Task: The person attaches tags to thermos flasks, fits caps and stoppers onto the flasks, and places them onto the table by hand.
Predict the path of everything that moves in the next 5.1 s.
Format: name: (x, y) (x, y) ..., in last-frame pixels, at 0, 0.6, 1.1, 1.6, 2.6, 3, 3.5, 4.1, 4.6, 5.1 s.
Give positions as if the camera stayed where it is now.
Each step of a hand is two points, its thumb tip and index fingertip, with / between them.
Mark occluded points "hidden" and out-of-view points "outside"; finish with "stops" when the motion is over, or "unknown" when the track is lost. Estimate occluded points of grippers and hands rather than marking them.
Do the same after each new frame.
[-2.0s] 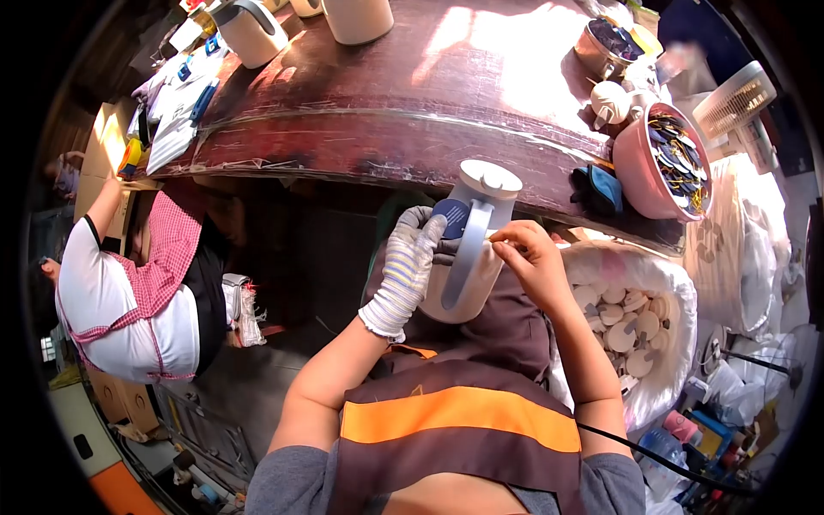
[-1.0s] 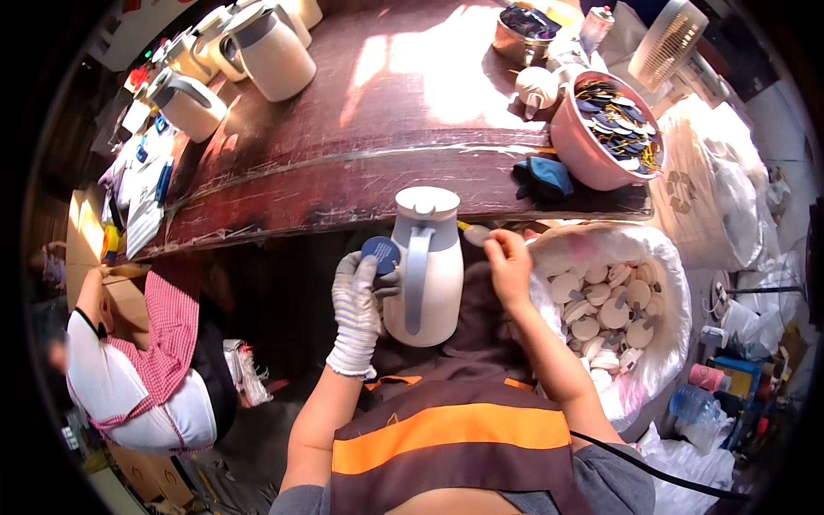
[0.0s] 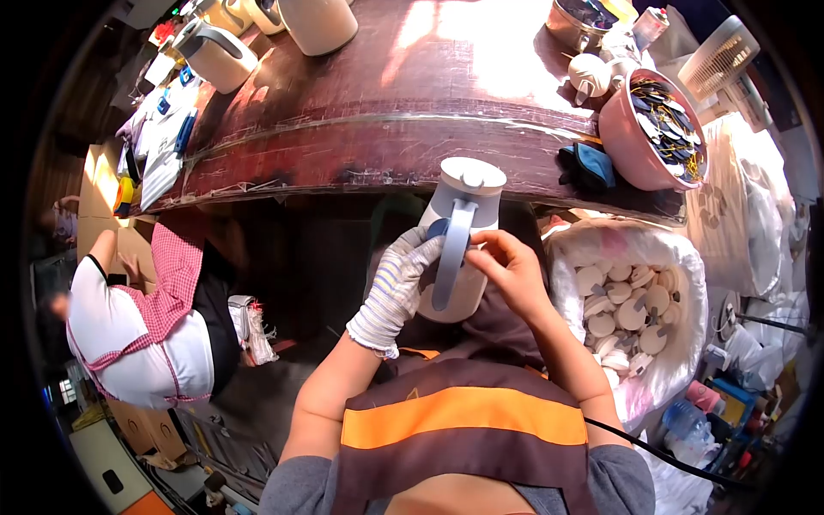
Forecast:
white thermos flask with grey handle: (457, 242) (458, 243) (456, 246) (442, 263) (428, 256) (421, 257) (327, 208) (218, 82) stops
round blue and white tag with string: (438, 230) (423, 215) (486, 212) (468, 259) (441, 285) (479, 253) (280, 249) hidden hidden hidden
white thermos flask with grey handle: hidden hidden hidden hidden hidden hidden hidden outside outside (441, 12)
left hand: (440, 237)/(444, 231) (411, 223)/(412, 211) (464, 250)/(445, 221) (413, 255)/(418, 232) (395, 236)/(394, 225) (381, 229)/(363, 214) (236, 227)/(224, 202) (265, 127)/(244, 128) (317, 138)/(303, 127) (318, 138)/(306, 130)
right hand: (470, 256)/(469, 253) (518, 239)/(499, 222) (488, 224)/(508, 219) (473, 268)/(486, 266) (444, 303)/(458, 299) (482, 273)/(495, 271) (503, 270)/(510, 268) (504, 258)/(507, 254) (454, 31)/(458, 3) (487, 29)/(509, 11)

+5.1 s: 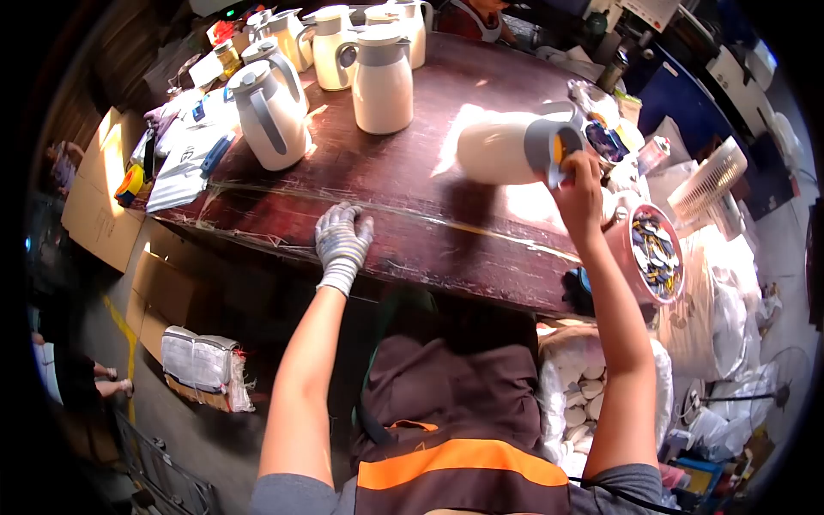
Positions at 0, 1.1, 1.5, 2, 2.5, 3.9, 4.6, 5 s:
white thermos flask with grey handle: (518, 149) (519, 374) (524, 380) (485, 396) (498, 386) (504, 351) (491, 353) (501, 356)
white flask lid with grey lever: hidden hidden (586, 378) (530, 386) (532, 347) (499, 288) (504, 291) (512, 296)
round blue and white tag with string: hidden hidden hidden hidden hidden (660, 263) (472, 332) (475, 321)
left hand: (367, 221)/(356, 209) (490, 362)/(494, 341) (496, 378)/(501, 357) (473, 376)/(482, 351) (505, 379)/(494, 359) (508, 339)/(501, 330) (473, 338)/(469, 336) (467, 334)/(463, 324)
right hand: (547, 174)/(569, 164) (559, 386)/(576, 359) (587, 398)/(588, 355) (514, 413)/(515, 371) (521, 355)/(525, 321) (644, 275)/(649, 266) (507, 352)/(500, 348) (542, 343)/(530, 321)

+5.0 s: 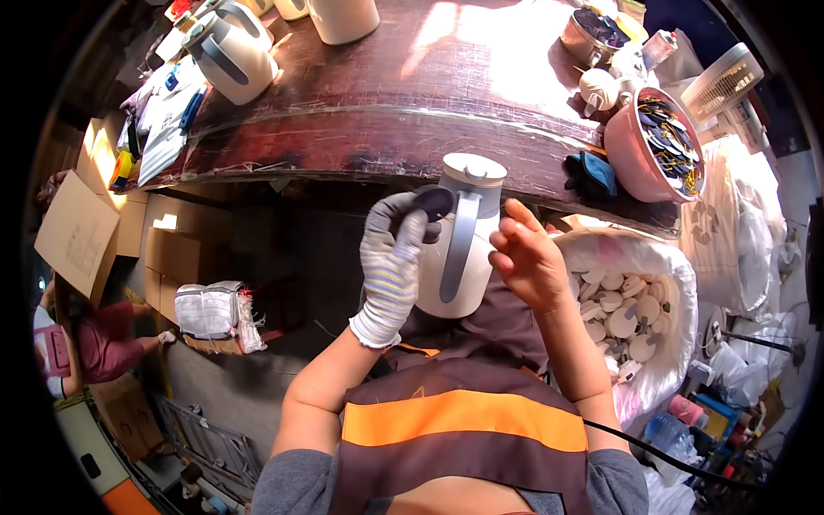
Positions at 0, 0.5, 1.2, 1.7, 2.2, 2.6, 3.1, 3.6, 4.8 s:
white thermos flask with grey handle: (460, 238) (466, 242) (439, 260) (429, 258) (424, 261) (417, 253) (413, 257) (356, 87) (276, 42)
white flask lid with grey lever: (474, 169) (481, 174) (456, 188) (445, 184) (434, 188) (412, 173) (408, 177) (334, 30) (246, 1)
round blue and white tag with string: (434, 202) (492, 211) (480, 258) (446, 270) (424, 273) (425, 279) (384, 253) hidden hidden
left hand: (422, 216)/(419, 206) (465, 245)/(461, 225) (410, 235)/(423, 219) (408, 230)/(411, 209) (392, 212)/(388, 203) (373, 197)/(368, 192) (379, 206)/(368, 198) (323, 68)/(302, 65) (478, 123)/(484, 99)
right hand: (523, 228)/(507, 202) (487, 230)/(506, 223) (494, 265)/(497, 269) (456, 275)/(469, 279) (422, 290)/(441, 292) (424, 313)/(439, 313) (457, 294)/(471, 298) (480, 293)/(486, 299) (462, 277)/(469, 283)

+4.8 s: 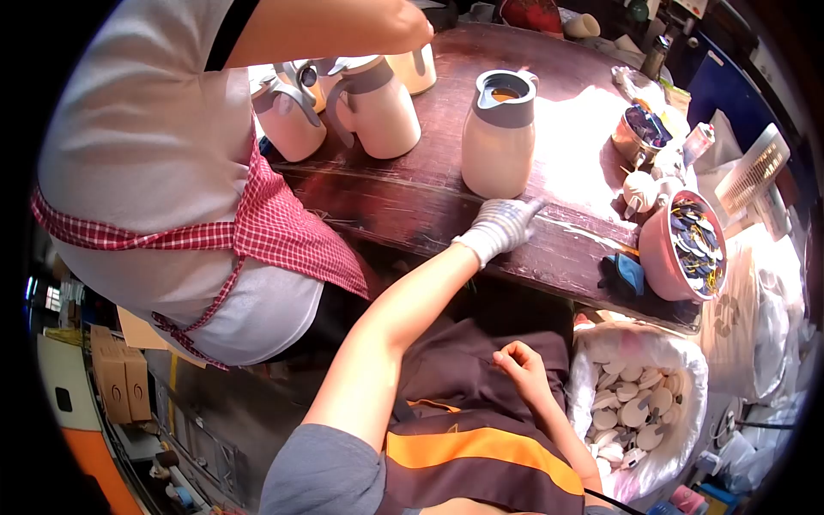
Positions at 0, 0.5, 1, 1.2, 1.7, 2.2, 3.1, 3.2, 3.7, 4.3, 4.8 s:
white thermos flask with grey handle: (500, 138) (438, 100) (436, 98) (433, 97) (490, 280) (485, 340) (475, 345) (474, 347) (481, 361) (460, 376) (485, 353)
white flask lid with grey lever: hidden hidden hidden hidden hidden hidden (606, 438) (607, 421) (534, 349) (508, 376) (548, 324)
left hand: (530, 223)/(539, 200) (454, 180)/(436, 160) (476, 176)/(465, 164) (495, 108)/(477, 94) (439, 239)/(438, 212) (473, 331)/(479, 308) (464, 336)/(472, 318) (466, 338)/(473, 319) (480, 364)/(488, 340) (478, 345)/(493, 322) (507, 388)/(515, 363)
right hand: (495, 357)/(499, 362) (502, 362)/(505, 368) (511, 332)/(511, 333) (514, 303)/(514, 304) (591, 401)/(596, 398) (593, 430)/(601, 416) (588, 442)/(594, 440) (601, 422)/(608, 416) (516, 374)/(526, 321) (500, 406)/(488, 368) (530, 335)/(550, 296)

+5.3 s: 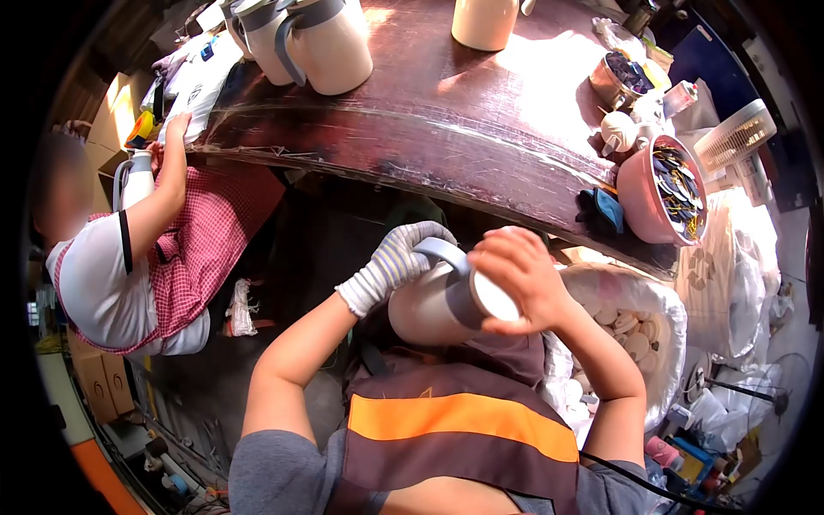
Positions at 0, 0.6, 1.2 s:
white thermos flask with grey handle: (444, 301) (448, 312) (484, 289)
white flask lid with grey lever: (496, 294) (509, 286) (535, 250)
left hand: (441, 268)/(453, 249) (449, 274)/(472, 256) (531, 328)/(529, 323)
right hand: (486, 315)/(481, 250) (502, 383)/(484, 317) (522, 268)/(519, 223)

